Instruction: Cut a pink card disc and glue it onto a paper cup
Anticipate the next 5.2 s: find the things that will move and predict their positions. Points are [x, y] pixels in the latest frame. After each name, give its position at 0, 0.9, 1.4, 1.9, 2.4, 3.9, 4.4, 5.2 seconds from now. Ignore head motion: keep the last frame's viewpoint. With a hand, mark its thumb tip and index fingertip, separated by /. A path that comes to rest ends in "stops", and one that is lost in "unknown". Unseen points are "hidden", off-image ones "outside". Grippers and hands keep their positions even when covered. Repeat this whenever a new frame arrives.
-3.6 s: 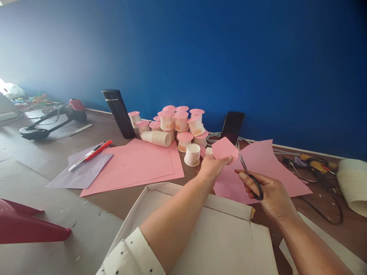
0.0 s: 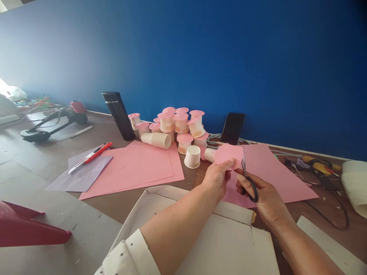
right hand: [237, 175]/[236, 183] [237, 174]/[239, 185] [238, 174]/[237, 184] [238, 175]/[239, 186] [238, 173]/[236, 182] [236, 174]/[239, 187] [236, 175]/[233, 174] [236, 175]/[233, 173]

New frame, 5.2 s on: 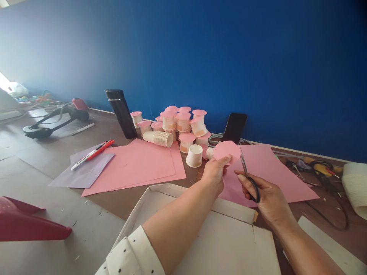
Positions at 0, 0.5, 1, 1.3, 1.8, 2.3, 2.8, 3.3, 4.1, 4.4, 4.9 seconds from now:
left hand: [234, 152]/[226, 157] [233, 155]/[228, 156] [236, 160]/[233, 160] [239, 158]/[232, 160] [237, 158]/[230, 159] [236, 159]/[229, 159] stops
right hand: [238, 175]/[234, 173] [234, 178]/[231, 173] [237, 178]/[233, 176] [237, 177]/[237, 185] [237, 176]/[233, 175] [236, 176]/[233, 177] [237, 176]/[234, 178] [237, 177]/[234, 175] stops

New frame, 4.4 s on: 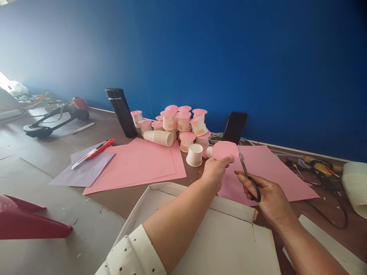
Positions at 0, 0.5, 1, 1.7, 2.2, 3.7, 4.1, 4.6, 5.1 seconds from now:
black-handled scissors: [246, 174] [246, 174] [254, 171] [250, 172] stops
pink card disc: [225, 151] [225, 151] [229, 152] [231, 153] [233, 154] stops
left hand: [234, 156]/[231, 158] [235, 156]/[230, 158] [240, 157]/[233, 158] [241, 160]/[235, 158] stops
right hand: [237, 175]/[234, 174] [237, 175]/[234, 174] [246, 171]/[241, 174] [246, 174]/[237, 169] [245, 174]/[238, 178] [243, 173]/[246, 186] stops

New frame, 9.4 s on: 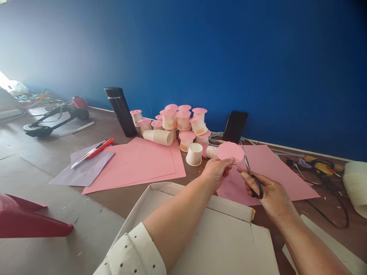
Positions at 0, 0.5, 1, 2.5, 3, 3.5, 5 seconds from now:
right hand: [240, 173]/[248, 188] [240, 173]/[239, 177] [241, 172]/[238, 170] stops

